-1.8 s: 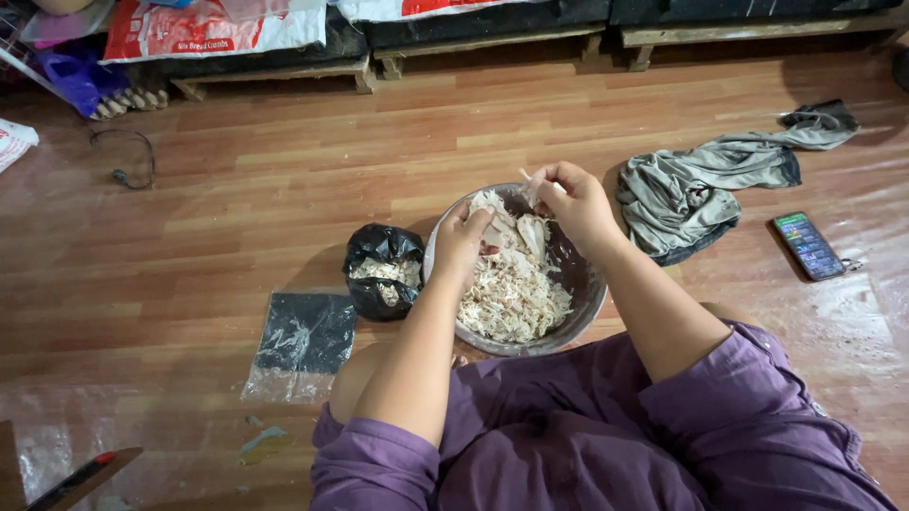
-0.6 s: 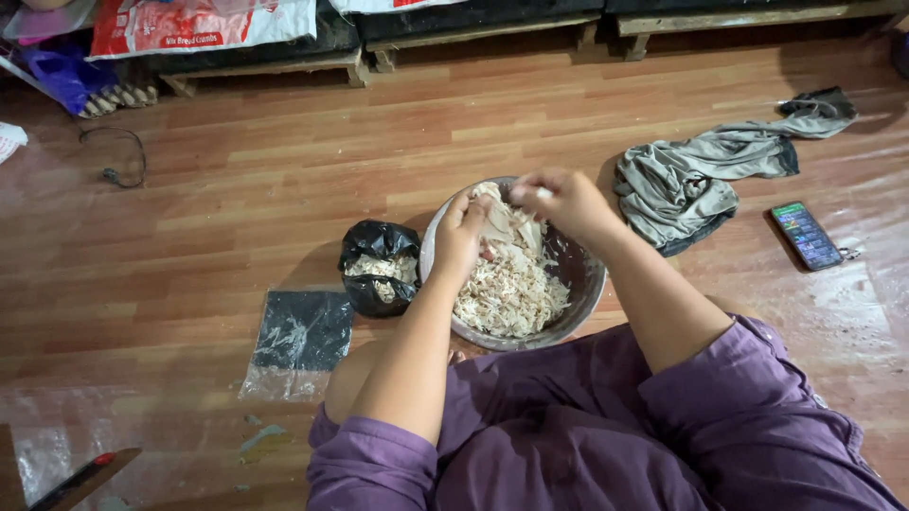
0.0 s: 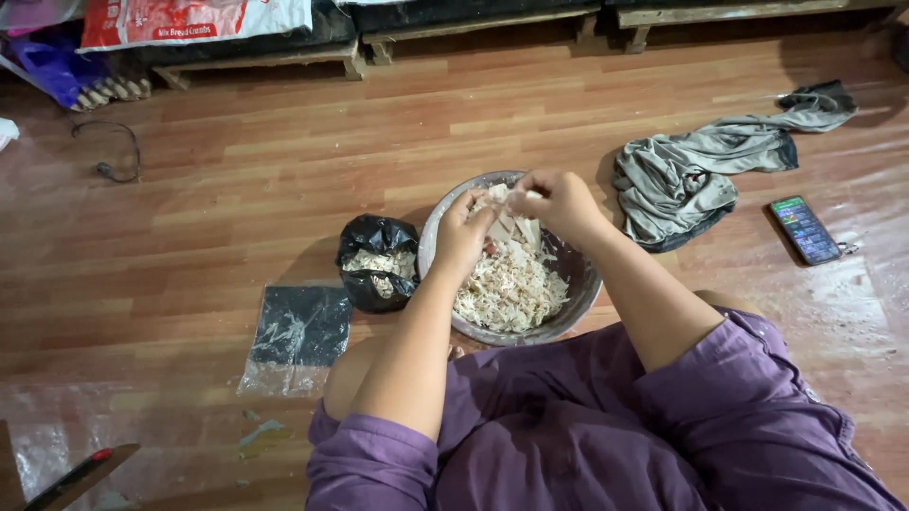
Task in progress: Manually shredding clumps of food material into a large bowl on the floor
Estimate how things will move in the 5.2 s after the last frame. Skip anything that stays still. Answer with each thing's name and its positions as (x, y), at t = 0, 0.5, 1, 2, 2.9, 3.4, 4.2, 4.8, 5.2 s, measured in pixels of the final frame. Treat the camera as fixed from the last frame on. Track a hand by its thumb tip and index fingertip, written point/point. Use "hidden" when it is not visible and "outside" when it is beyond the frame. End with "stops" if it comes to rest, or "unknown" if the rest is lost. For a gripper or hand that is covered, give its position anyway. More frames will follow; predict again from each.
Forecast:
right hand: (516, 202)/(512, 196) (523, 194)/(524, 192) (533, 185)/(527, 178) (518, 203)/(510, 194) (513, 211)/(513, 197) (517, 209)/(512, 200) (525, 204)/(524, 198) (509, 217)/(506, 199) (508, 214)/(508, 205)

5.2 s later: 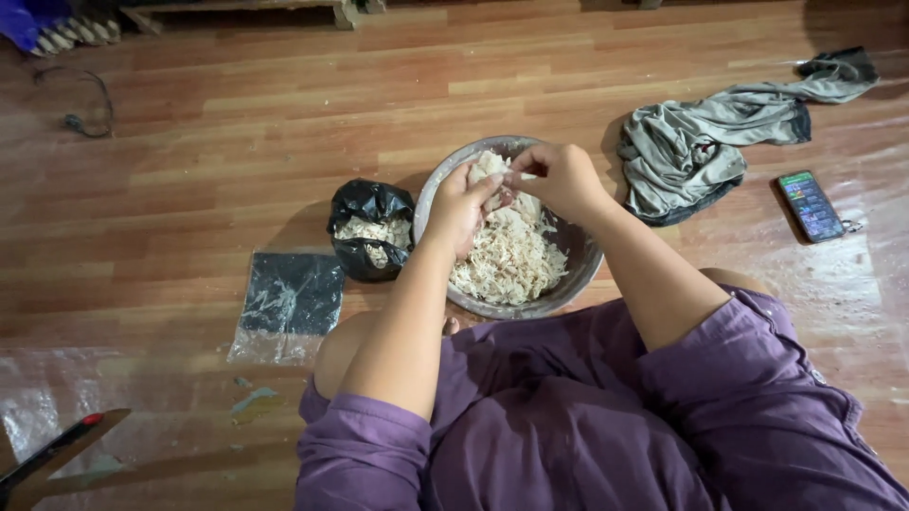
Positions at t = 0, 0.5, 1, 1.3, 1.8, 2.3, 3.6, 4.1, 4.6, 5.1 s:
right hand: (513, 185)/(513, 175) (516, 176)/(514, 161) (528, 154)/(525, 148) (517, 170)/(516, 163) (517, 174)/(515, 164) (529, 164)/(524, 152) (523, 171)/(523, 164) (526, 166)/(524, 155) (521, 176)/(523, 168) (527, 177)/(524, 168)

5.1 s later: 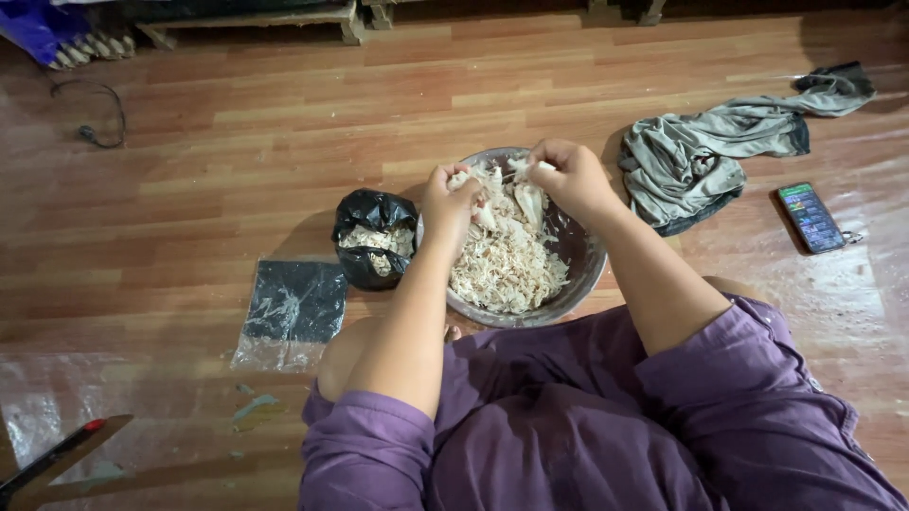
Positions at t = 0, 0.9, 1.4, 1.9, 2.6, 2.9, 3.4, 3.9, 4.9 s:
clump of cooked chicken meat: (473, 180) (499, 174) (499, 180) (489, 184) stops
left hand: (480, 185)/(473, 170) (499, 180)/(496, 167) (493, 187)/(498, 177) (495, 190)/(497, 177) (502, 188)/(502, 171) (496, 185)/(488, 171) (491, 182)/(492, 171) (489, 174)/(488, 174) (501, 178)/(497, 173)
right hand: (527, 184)/(524, 175) (522, 180)/(527, 168) (518, 185)/(523, 172) (513, 188)/(513, 180) (517, 190)/(520, 177) (523, 183)/(525, 166) (537, 162)/(530, 155) (529, 174)/(527, 159) (537, 168)/(530, 156)

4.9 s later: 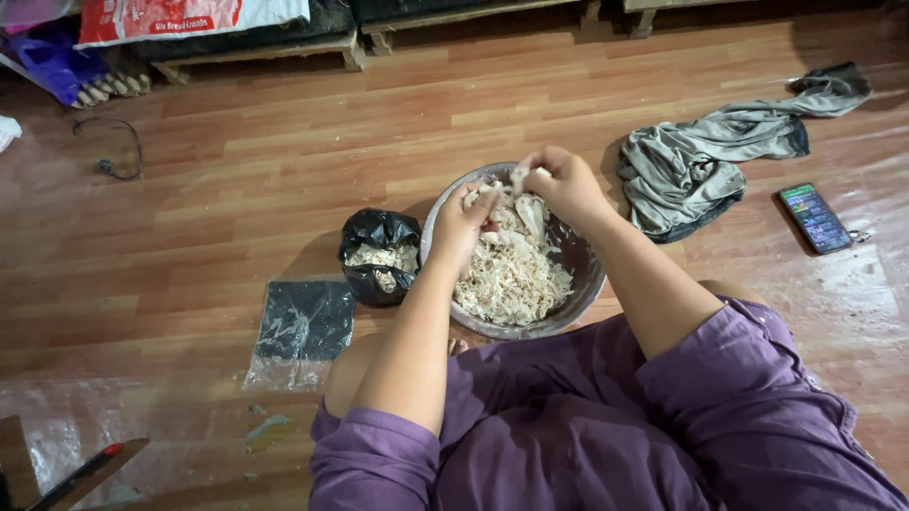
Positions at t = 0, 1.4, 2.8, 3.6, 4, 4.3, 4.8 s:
left hand: (494, 193)/(490, 189) (484, 190)/(473, 180) (481, 196)/(485, 177) (496, 203)/(485, 194) (485, 204)/(480, 185) (483, 195)/(486, 189) (484, 198)/(488, 194)
right hand: (528, 183)/(521, 172) (512, 191)/(510, 188) (504, 203)/(504, 186) (508, 202)/(506, 189) (509, 198)/(511, 185) (505, 200)/(503, 191) (514, 191)/(513, 184)

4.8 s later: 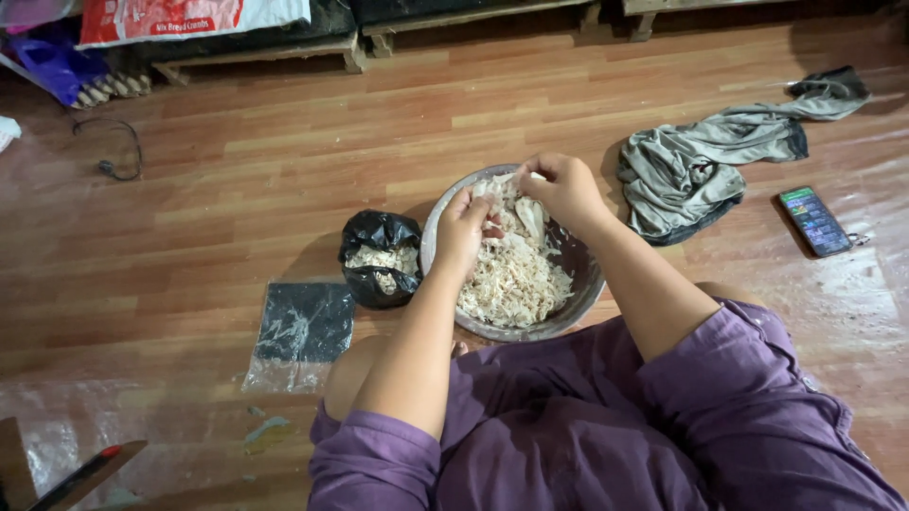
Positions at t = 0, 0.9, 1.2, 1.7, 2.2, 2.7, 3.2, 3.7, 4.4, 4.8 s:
left hand: (488, 196)/(491, 192) (491, 205)/(489, 182) (491, 199)/(491, 188) (494, 190)/(494, 193) (498, 199)/(491, 193) (499, 198)/(489, 192) (502, 200)/(486, 187) (495, 203)/(473, 183) (491, 196)/(476, 180) (478, 197)/(469, 177)

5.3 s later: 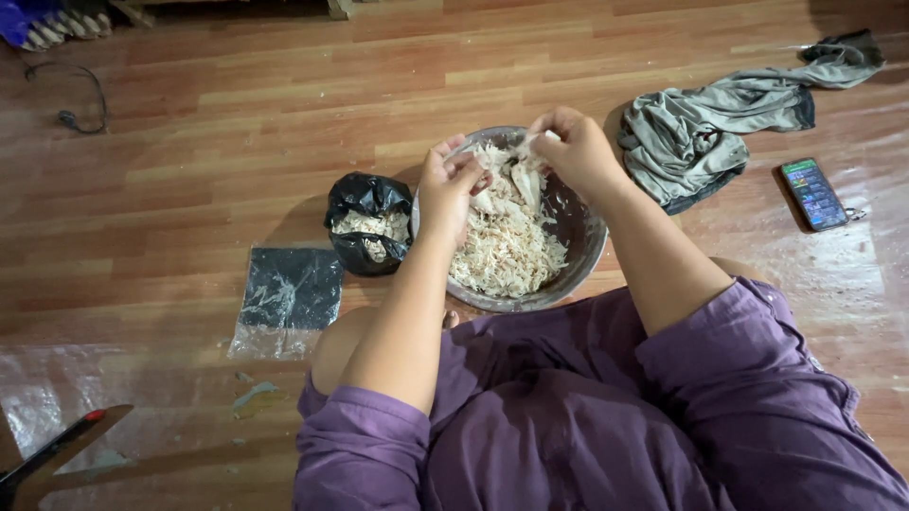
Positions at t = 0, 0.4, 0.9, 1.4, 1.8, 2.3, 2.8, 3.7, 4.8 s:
clump of cooked chicken meat: (483, 160) (490, 161) (488, 164) (472, 169) (471, 185) (484, 189) hidden hidden hidden
left hand: (477, 160)/(457, 140) (479, 160)/(461, 141) (478, 157)/(472, 142) (489, 188)/(480, 168) (495, 188)/(488, 181) (485, 193)/(484, 187) (474, 200)/(469, 188) (457, 194)/(460, 192) (436, 192)/(438, 186)
right hand: (532, 145)/(527, 139) (517, 162)/(521, 146) (501, 192)/(508, 181) (529, 239)/(527, 238) (525, 239)/(523, 236) (493, 196)/(490, 187) (537, 188)/(533, 185) (525, 173)/(521, 170) (548, 186)/(536, 179)

